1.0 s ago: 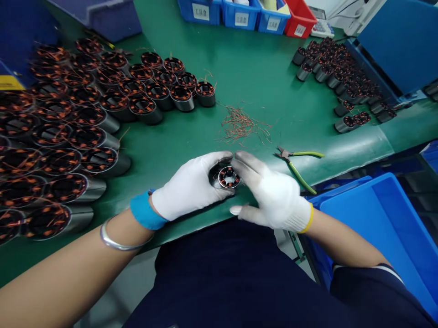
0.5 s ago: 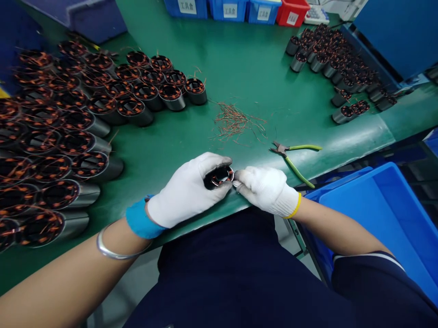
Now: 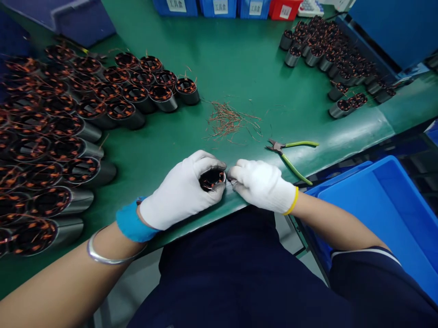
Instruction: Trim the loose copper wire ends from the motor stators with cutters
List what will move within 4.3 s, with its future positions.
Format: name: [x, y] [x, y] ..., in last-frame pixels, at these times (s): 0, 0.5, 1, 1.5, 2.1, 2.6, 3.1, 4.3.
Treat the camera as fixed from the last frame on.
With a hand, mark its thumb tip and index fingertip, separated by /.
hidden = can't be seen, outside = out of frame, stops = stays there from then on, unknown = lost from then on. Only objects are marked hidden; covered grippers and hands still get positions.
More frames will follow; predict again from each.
copper-wound motor stator: [213, 179] [217, 181] [222, 185] [225, 186] [222, 185] [221, 191] [222, 190] [217, 180]
left hand: [221, 183]/[226, 171] [222, 185]/[228, 172] [224, 185]/[230, 182] [228, 185]/[231, 183] [224, 187]/[228, 169] [195, 167]/[220, 188] [183, 177]/[191, 186] [220, 187]/[219, 184]
right hand: [238, 183]/[235, 177] [233, 184]/[233, 181] [245, 181]/[248, 186] [228, 192]/[236, 191] [235, 189]/[238, 194] [239, 187]/[244, 195] [238, 187]/[242, 192] [232, 177]/[234, 187]

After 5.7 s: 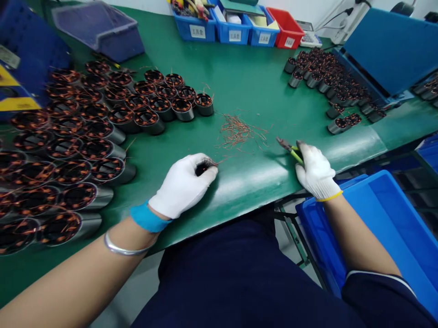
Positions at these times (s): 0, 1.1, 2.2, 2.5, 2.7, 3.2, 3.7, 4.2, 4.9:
copper-wound motor stator: [204, 169] [205, 171] [237, 179] [242, 174] [237, 176] [237, 177] [239, 174] [238, 173] [234, 172]
green-handled wire cutters: [292, 150] [242, 179] [281, 164] stops
left hand: [216, 169]/[215, 171] [224, 178]/[212, 160] [223, 176]/[213, 183] [195, 158]/[185, 172] [229, 179]/[221, 190] [225, 173]/[214, 186] [211, 165]/[204, 182] [195, 167]/[186, 184] [231, 177]/[220, 159]
right hand: [297, 164]/[298, 143] [248, 198]/[239, 188] [236, 183]/[233, 165] [240, 178]/[239, 161] [237, 179]/[236, 161] [235, 182]/[233, 164] [237, 179]/[241, 164] [238, 171]/[242, 161] [234, 170]/[239, 170]

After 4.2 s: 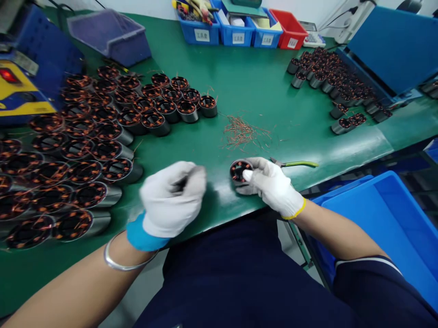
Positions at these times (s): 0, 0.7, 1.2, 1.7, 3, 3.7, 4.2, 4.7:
copper-wound motor stator: [241, 174] [237, 173] [231, 192] stops
green-handled wire cutters: [283, 165] [283, 165] [283, 165] [283, 165] [285, 168] [293, 172] [267, 171] [261, 171]
left hand: [199, 168]/[191, 185] [234, 178]/[223, 160] [239, 192]/[234, 187] [225, 168]/[220, 160] [232, 184]/[220, 150] [234, 183]/[222, 152] [234, 182]/[224, 149] [234, 183]/[226, 149]
right hand: [241, 172]/[245, 162] [238, 171]/[242, 171] [226, 207]/[231, 182] [224, 208]/[233, 183] [290, 194]/[294, 157] [307, 181]/[303, 170] [286, 183]/[272, 154] [282, 185]/[264, 155]

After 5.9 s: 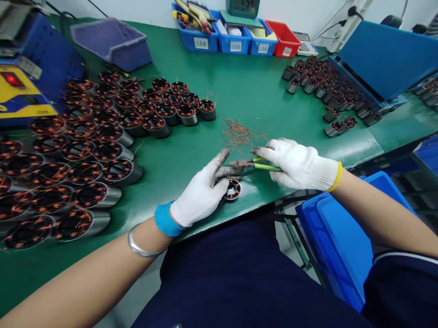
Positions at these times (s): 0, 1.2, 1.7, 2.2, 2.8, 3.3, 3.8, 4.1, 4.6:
copper-wound motor stator: [231, 190] [231, 191] [282, 146] hidden hidden hidden hidden hidden hidden
copper-wound motor stator: [123, 172] [123, 172] [123, 166] [124, 160] [219, 184] [220, 182] [221, 181] [224, 182] [218, 178]
green-handled wire cutters: [254, 164] [282, 163] stops
left hand: [234, 182]/[227, 150] [188, 146]/[180, 125] [158, 141]/[147, 130] [147, 169]/[134, 164] [228, 197]/[207, 150] [232, 191]/[218, 150] [228, 191]/[215, 149] [232, 190]/[215, 147] [228, 185]/[209, 144]
right hand: [273, 175]/[255, 152] [264, 193]/[264, 166] [280, 152]/[284, 144] unknown

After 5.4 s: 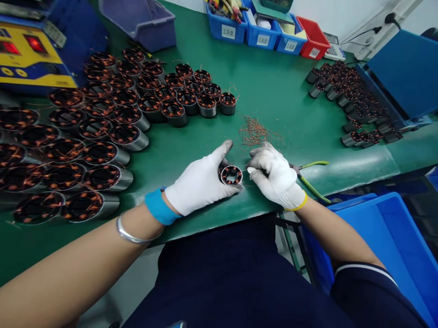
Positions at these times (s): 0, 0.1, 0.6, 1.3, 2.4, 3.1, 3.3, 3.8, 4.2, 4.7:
copper-wound motor stator: [231, 176] [230, 176] [230, 178] [235, 186] [237, 188] [238, 187] [241, 190] [244, 192] [246, 198] [239, 197]
left hand: [242, 186]/[228, 140] [241, 186]/[228, 141] [238, 188]/[234, 151] [241, 190]/[243, 181] [243, 189]/[244, 187] [239, 179]/[238, 170] [248, 189]/[244, 182] [235, 173]/[239, 193] [243, 196]/[227, 203] [227, 156]/[231, 184]
right hand: [251, 169]/[249, 171] [251, 166]/[248, 168] [247, 194]/[245, 169] [261, 189]/[254, 180] unknown

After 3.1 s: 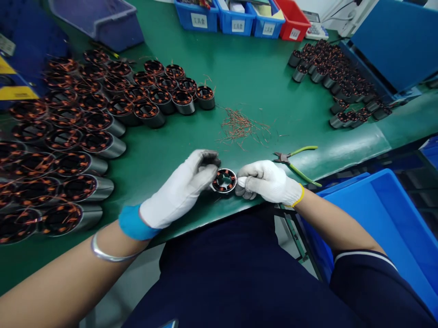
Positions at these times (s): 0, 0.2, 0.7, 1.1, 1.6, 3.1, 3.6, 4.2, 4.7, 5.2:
copper-wound motor stator: [223, 181] [226, 184] [228, 185] [228, 191] [223, 191] [209, 171] [200, 160] stops
green-handled wire cutters: [289, 160] [289, 160] [289, 160] [289, 160] [289, 160] [289, 160] [293, 156] [298, 157] [255, 162] [235, 166]
left hand: [221, 173]/[222, 164] [231, 182]/[230, 176] [214, 166]/[224, 187] [220, 188]/[207, 197] [197, 148]/[210, 178] [226, 180]/[212, 159] [211, 166]/[212, 160] [212, 156]/[211, 162] [215, 156]/[214, 158] [215, 155]/[217, 157]
right hand: [237, 185]/[237, 190] [239, 187]/[240, 191] [243, 186]/[246, 191] [244, 184]/[245, 189] [239, 190]/[242, 197] [293, 177]/[299, 137] [306, 180]/[307, 143] [310, 167]/[309, 154] [264, 182]/[251, 168] [239, 187]/[234, 177]

